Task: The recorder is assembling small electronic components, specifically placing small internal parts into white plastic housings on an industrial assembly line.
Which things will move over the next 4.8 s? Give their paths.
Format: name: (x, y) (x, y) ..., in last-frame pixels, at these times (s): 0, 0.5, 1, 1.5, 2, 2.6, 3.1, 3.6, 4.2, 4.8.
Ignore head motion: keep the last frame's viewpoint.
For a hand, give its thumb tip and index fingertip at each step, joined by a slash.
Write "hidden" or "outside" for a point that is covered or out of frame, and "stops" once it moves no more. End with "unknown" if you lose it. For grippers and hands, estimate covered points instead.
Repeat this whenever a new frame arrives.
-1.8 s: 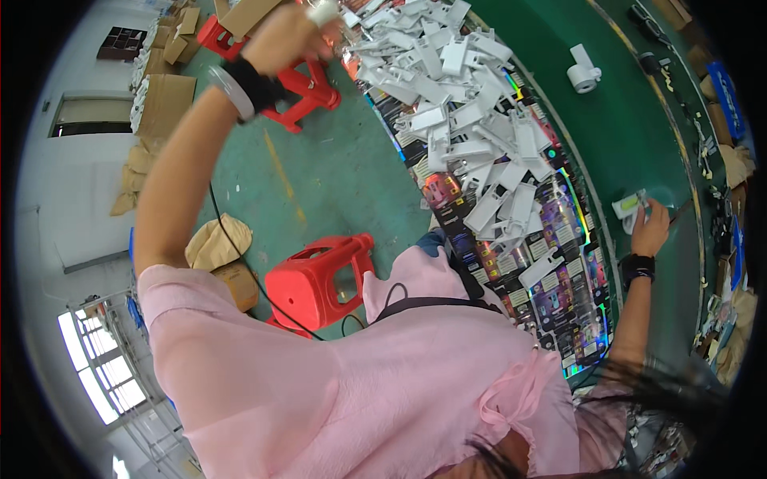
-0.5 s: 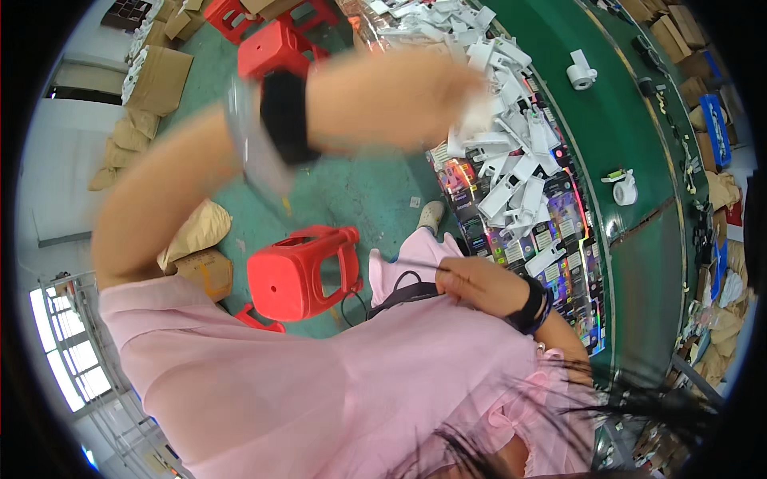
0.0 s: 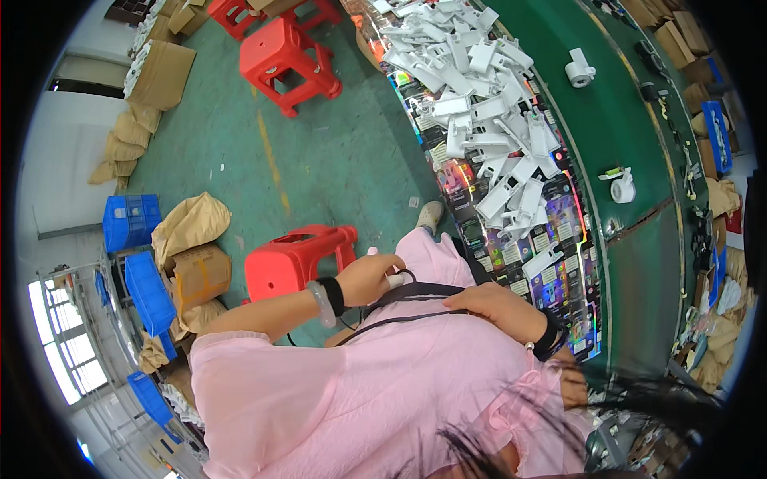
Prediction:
flat white plastic cover: (543, 261) (543, 261) (543, 261) (543, 261) (543, 261) (546, 261) (556, 305) stops
flat white plastic cover: hidden hidden hidden hidden hidden (542, 235) (549, 290) stops
flat white plastic cover: hidden hidden hidden hidden hidden (535, 217) (547, 243) stops
left hand: (399, 279)/(402, 270) (386, 214)/(394, 208) (360, 242)/(387, 234) (385, 265)/(390, 263) outside (503, 260)/(534, 249) (499, 264)/(500, 259) (390, 283)/(387, 288) outside outside
right hand: (464, 315)/(449, 306) (460, 316)/(442, 310) (453, 310)/(443, 302) (455, 301)/(445, 281) (593, 316)/(597, 308) (512, 276)/(537, 256) (525, 311)/(550, 304) (525, 310)/(539, 300) (527, 299)/(529, 289) (454, 251)/(460, 248)

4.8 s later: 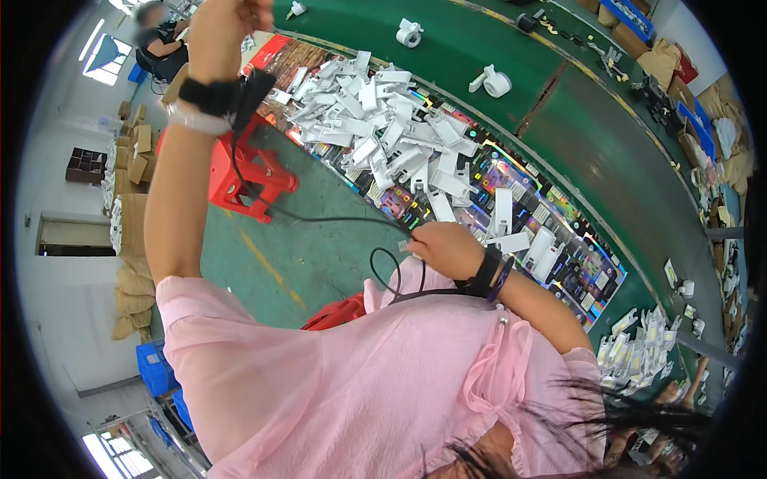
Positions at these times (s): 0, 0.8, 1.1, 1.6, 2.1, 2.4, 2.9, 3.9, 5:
flat white plastic cover: (509, 244) (509, 244) (509, 244) (509, 244) (509, 244) (509, 244) (509, 244) (509, 244) (541, 249)
flat white plastic cover: (502, 211) (502, 211) (502, 211) (502, 211) (502, 211) (502, 211) (502, 211) (502, 211) (516, 227)
left hand: outside (387, 311)/(404, 295) (372, 309)/(383, 299) (351, 314)/(359, 314) (402, 276)/(411, 262) (457, 210)/(468, 201) (520, 73)/(554, 94) (429, 237)/(437, 230) (491, 223)/(508, 202)
right hand: (406, 259)/(414, 256) (434, 265)/(448, 263) (429, 264)/(442, 264) (403, 274)/(413, 268) (508, 252)/(509, 250) (532, 263)/(535, 259) (461, 217)/(464, 187) (533, 277)/(537, 272) (523, 260)/(544, 252)

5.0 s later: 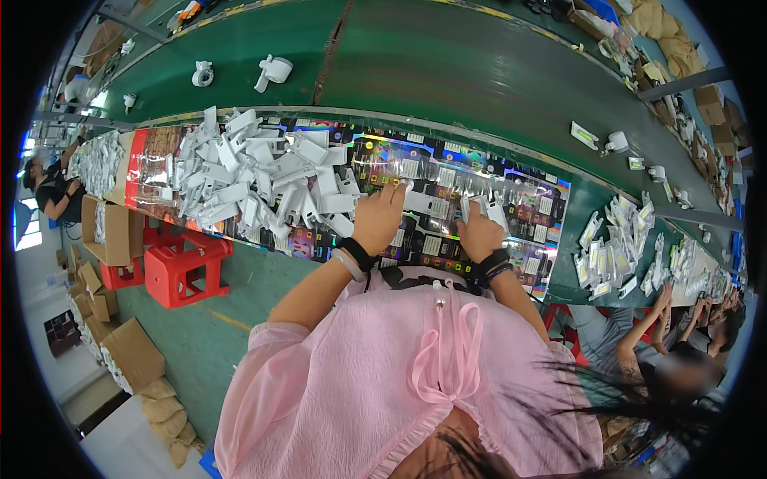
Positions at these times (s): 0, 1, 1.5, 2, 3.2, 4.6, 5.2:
flat white plastic cover: (497, 216) (497, 216) (501, 220) (503, 213) (502, 199) stops
flat white plastic cover: (425, 205) (435, 217) (441, 216) (450, 212) (453, 186) stops
flat white plastic cover: hidden (383, 189) (412, 206) (429, 197) (438, 176) stops
flat white plastic cover: hidden hidden hidden hidden (366, 204) (420, 165) (417, 171)
left hand: (399, 213)/(405, 184) (384, 216)/(388, 186) (412, 236)/(425, 206) (431, 231)/(449, 206) (356, 236)/(363, 212) (350, 185)/(346, 156) (356, 212)/(365, 193)
right hand: (453, 225)/(472, 206) (448, 217)/(443, 216) (500, 235)/(508, 218) (469, 244)/(474, 214) (390, 223)/(385, 206) (389, 210)/(386, 176) (382, 201)/(365, 170)

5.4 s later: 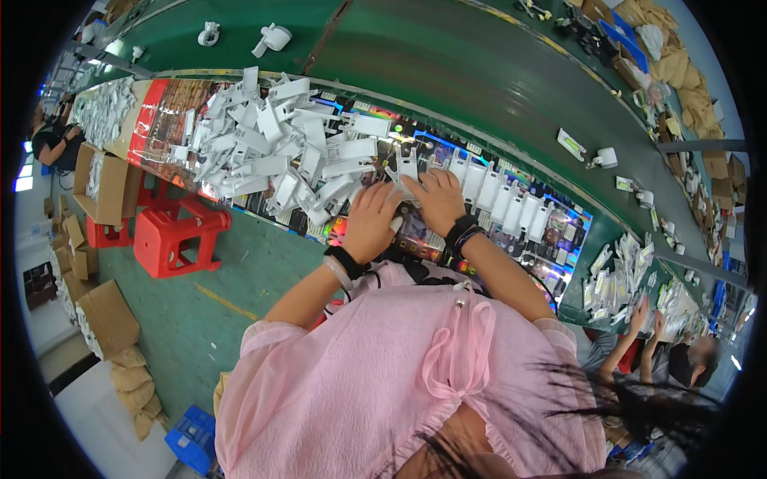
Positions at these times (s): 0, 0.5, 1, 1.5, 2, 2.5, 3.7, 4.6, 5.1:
white lamp assembly with LED panel: (588, 153) (588, 153) (588, 153) (588, 153) (588, 153) (588, 153) (588, 153) (588, 153) (524, 125)
flat white plastic cover: (406, 165) (408, 195) (465, 240) (457, 242) (435, 235) hidden (480, 238) stops
flat white plastic cover: hidden (385, 203) (387, 210) (433, 237) (417, 233) (417, 233) (463, 239) stops
flat white plastic cover: hidden hidden hidden (377, 209) (381, 213) (381, 207) (443, 225) (444, 231) (444, 231)
flat white plastic cover: hidden hidden (392, 162) (392, 162) (392, 162) (401, 162) (419, 220) (422, 234) (422, 234)
left hand: (396, 224)/(404, 195) (371, 213)/(379, 191) (369, 223)/(371, 203) (415, 248)/(412, 220) (390, 233)/(395, 211) (389, 233)/(389, 224) (420, 262)/(439, 243) (436, 188)/(457, 169) (501, 113)/(505, 102)
right hand: (424, 203)/(406, 175) (420, 211)/(408, 199) (476, 254)/(467, 243) (460, 262)/(457, 240) (433, 249)/(431, 222) (410, 191)/(405, 187) (461, 280)/(453, 256) (541, 234)/(544, 221) (540, 140)/(539, 137)

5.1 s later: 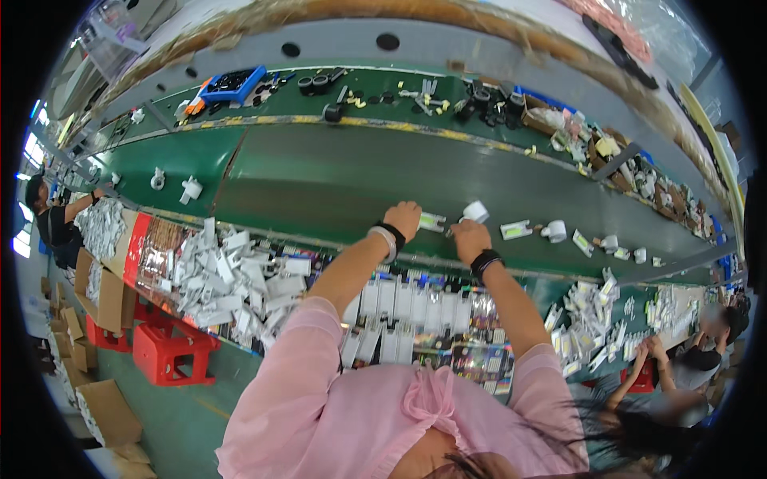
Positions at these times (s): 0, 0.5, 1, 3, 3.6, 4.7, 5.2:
white lamp assembly with LED panel: (454, 220) (448, 224) (403, 327) (376, 369) (376, 368) (380, 367) (385, 362)
left hand: (414, 224)/(417, 212) (421, 238)/(420, 226) (399, 306)/(414, 305) (395, 364)/(398, 337) (394, 365)/(398, 337) (397, 362)/(402, 337) (400, 360)/(405, 337)
right hand: (456, 237)/(456, 234) (449, 243)/(450, 236) (432, 308)/(433, 297) unknown

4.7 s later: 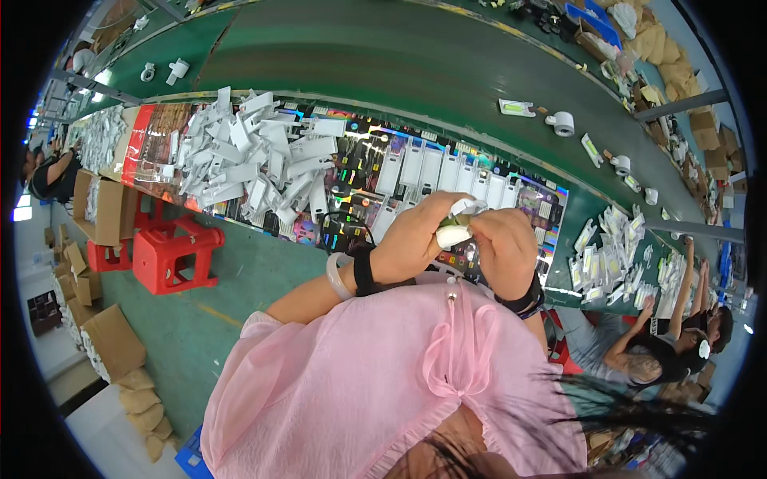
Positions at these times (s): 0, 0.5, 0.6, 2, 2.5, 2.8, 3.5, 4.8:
white lamp assembly with LED panel: (460, 219) (465, 214) (465, 213) (403, 91) (365, 61) (349, 58) stops
white lamp assembly with LED panel: (541, 116) (541, 116) (541, 116) (541, 116) (512, 105) (507, 99) (483, 143) (476, 189)
left hand: (458, 230)/(467, 199) (462, 227)/(469, 200) (461, 227)/(469, 200) (405, 75)/(409, 81) (409, 52)/(406, 35) (481, 97)/(491, 83) (460, 153)/(465, 128) (464, 214)/(479, 185)
right hand: (475, 231)/(477, 222) (476, 229)/(477, 220) (476, 229)/(476, 220) (500, 155)/(499, 151) (507, 115)/(511, 101) (505, 111)/(508, 109) (494, 169)/(489, 166) (479, 209)/(487, 204)

